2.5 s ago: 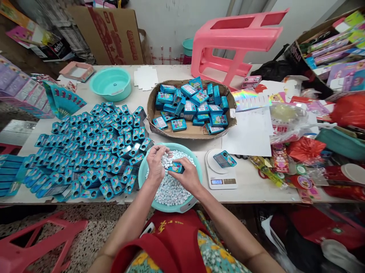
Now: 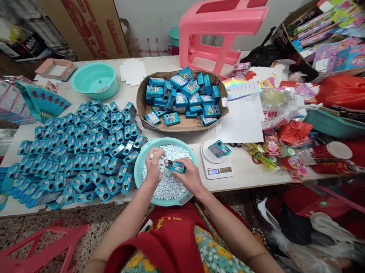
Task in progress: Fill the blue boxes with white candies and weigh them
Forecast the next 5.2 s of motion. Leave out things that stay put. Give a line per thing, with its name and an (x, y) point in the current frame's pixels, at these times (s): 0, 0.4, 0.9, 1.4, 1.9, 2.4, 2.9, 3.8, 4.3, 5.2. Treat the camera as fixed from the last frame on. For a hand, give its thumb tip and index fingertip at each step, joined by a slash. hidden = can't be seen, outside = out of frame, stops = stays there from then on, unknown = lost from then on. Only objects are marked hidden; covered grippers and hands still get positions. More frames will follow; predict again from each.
blue candy box: (177, 167) (172, 167) (171, 167) (182, 170) (207, 174) (244, 176) (254, 178) (230, 158) (222, 152) (222, 152)
blue candy box: (220, 149) (220, 149) (220, 149) (220, 149) (220, 149) (220, 149) (222, 148) (163, 124) (128, 103) (130, 109)
left hand: (162, 150)/(162, 154) (160, 146)/(158, 148) (158, 144)/(160, 151) (165, 153)/(162, 153) (167, 156)/(166, 157) (217, 144)/(218, 146) (224, 142)/(229, 141) (166, 124)/(157, 116) (131, 104)/(119, 97) unknown
right hand: (172, 172)/(174, 162) (167, 172)/(169, 161) (166, 170)/(168, 160) (177, 176)/(181, 164) (202, 181)/(205, 169) (240, 178)/(243, 170) (250, 179)/(252, 174) (227, 157)/(232, 153) (228, 159)/(238, 155) (227, 165)/(240, 161)

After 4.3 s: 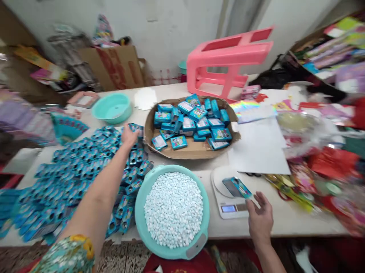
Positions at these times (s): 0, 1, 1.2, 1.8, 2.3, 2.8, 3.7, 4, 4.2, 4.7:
blue candy box: (237, 188) (237, 188) (238, 185) (196, 200) (181, 201) (237, 184) stops
blue candy box: (179, 143) (179, 143) (179, 143) (179, 143) (179, 143) (178, 142) (199, 185) (193, 214) (188, 220) (185, 200)
right hand: (246, 199)/(259, 192) (246, 206)/(262, 201) (235, 186)/(246, 181) (191, 206)/(195, 194) (178, 208)/(180, 197) (236, 186)/(242, 180) (203, 194)/(205, 182) (200, 221)/(202, 207) (192, 229)/(194, 214) (181, 213)/(182, 201)

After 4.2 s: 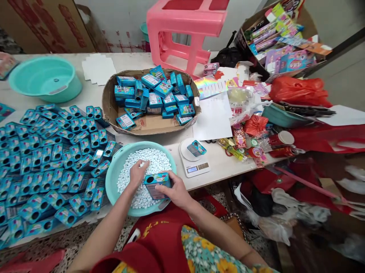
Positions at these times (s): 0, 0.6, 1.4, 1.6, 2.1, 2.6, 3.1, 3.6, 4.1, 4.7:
blue candy box: (157, 185) (154, 171) (152, 170) (150, 170) (145, 172) (146, 169) (166, 175) (164, 168) (149, 175) (150, 170)
left hand: (149, 161)/(146, 165) (130, 156)/(130, 158) (128, 152)/(126, 150) (127, 153)/(127, 153) (122, 156)/(125, 159) (126, 156)/(130, 161) (152, 157)/(149, 151) (143, 162)/(141, 166) (126, 156)/(127, 158) (128, 153)/(132, 160)
right hand: (156, 187)/(159, 176) (148, 179)/(148, 169) (144, 177)/(145, 167) (143, 177)/(145, 166) (140, 179)/(141, 168) (139, 176)/(141, 166) (164, 178)/(167, 168) (161, 173)/(165, 164) (145, 179)/(145, 171) (146, 176)/(146, 167)

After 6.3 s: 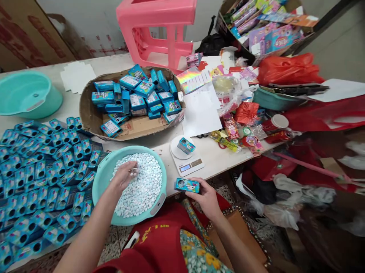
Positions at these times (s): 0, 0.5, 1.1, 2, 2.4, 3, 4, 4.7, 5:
blue candy box: (186, 146) (185, 145) (164, 150) (197, 189) (198, 184) (166, 173) (185, 182) (209, 193) (212, 189)
blue candy box: (187, 186) (211, 179) (187, 146) (184, 145) stops
left hand: (138, 163)/(138, 163) (185, 145)/(184, 146) (163, 154)/(162, 153) (147, 166)/(146, 165) (151, 165)/(149, 166) (146, 156)/(155, 162) (118, 165)/(122, 170) (181, 122)/(180, 129) (182, 121)/(180, 129)
right hand: (186, 193)/(189, 181) (214, 183)/(216, 175) (189, 148)/(192, 142) (196, 193)/(199, 185) (199, 187)/(201, 180) (161, 178)/(162, 169) (175, 190)/(181, 179) (207, 196)/(210, 189) (212, 189)/(215, 184)

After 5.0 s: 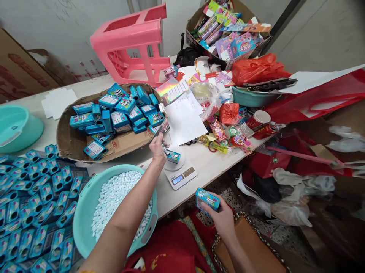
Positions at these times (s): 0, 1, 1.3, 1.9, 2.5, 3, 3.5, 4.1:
blue candy box: (208, 200) (202, 195) (200, 195) (206, 196) (207, 195) (202, 194) (203, 194) (187, 184)
left hand: (162, 133)/(162, 141) (128, 180)/(128, 188) (129, 188)/(132, 187) (175, 155)/(173, 151) (153, 158)/(153, 158) (135, 192)/(134, 195) (167, 153)/(169, 153) (171, 163)/(172, 155)
right hand: (203, 203)/(207, 195) (198, 199)/(201, 191) (197, 199)/(200, 190) (203, 199)/(206, 191) (203, 197)/(206, 191) (198, 198)/(202, 190) (199, 198)/(202, 191) (183, 189)/(186, 178)

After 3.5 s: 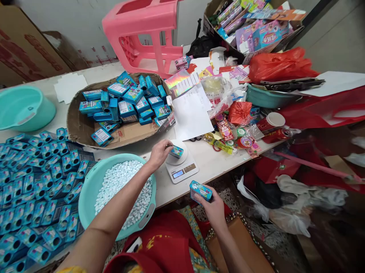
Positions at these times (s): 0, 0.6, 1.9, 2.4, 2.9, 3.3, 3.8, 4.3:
blue candy box: (201, 191) (186, 180) outside outside outside hidden hidden hidden
blue candy box: (176, 151) (175, 154) outside outside outside hidden hidden hidden
small bunch of blue candy boxes: hidden hidden hidden hidden hidden hidden (55, 233) (49, 237)
bunch of blue candy boxes: hidden hidden hidden hidden hidden hidden (65, 186) (64, 194)
left hand: (170, 147)/(171, 147) (172, 157)/(174, 149) outside unknown
right hand: (196, 194)/(200, 187) (182, 184)/(186, 174) outside (40, 201)/(53, 193) (74, 150)/(80, 143) (101, 118)/(101, 105) (90, 111)/(99, 100) (73, 202)/(54, 191)

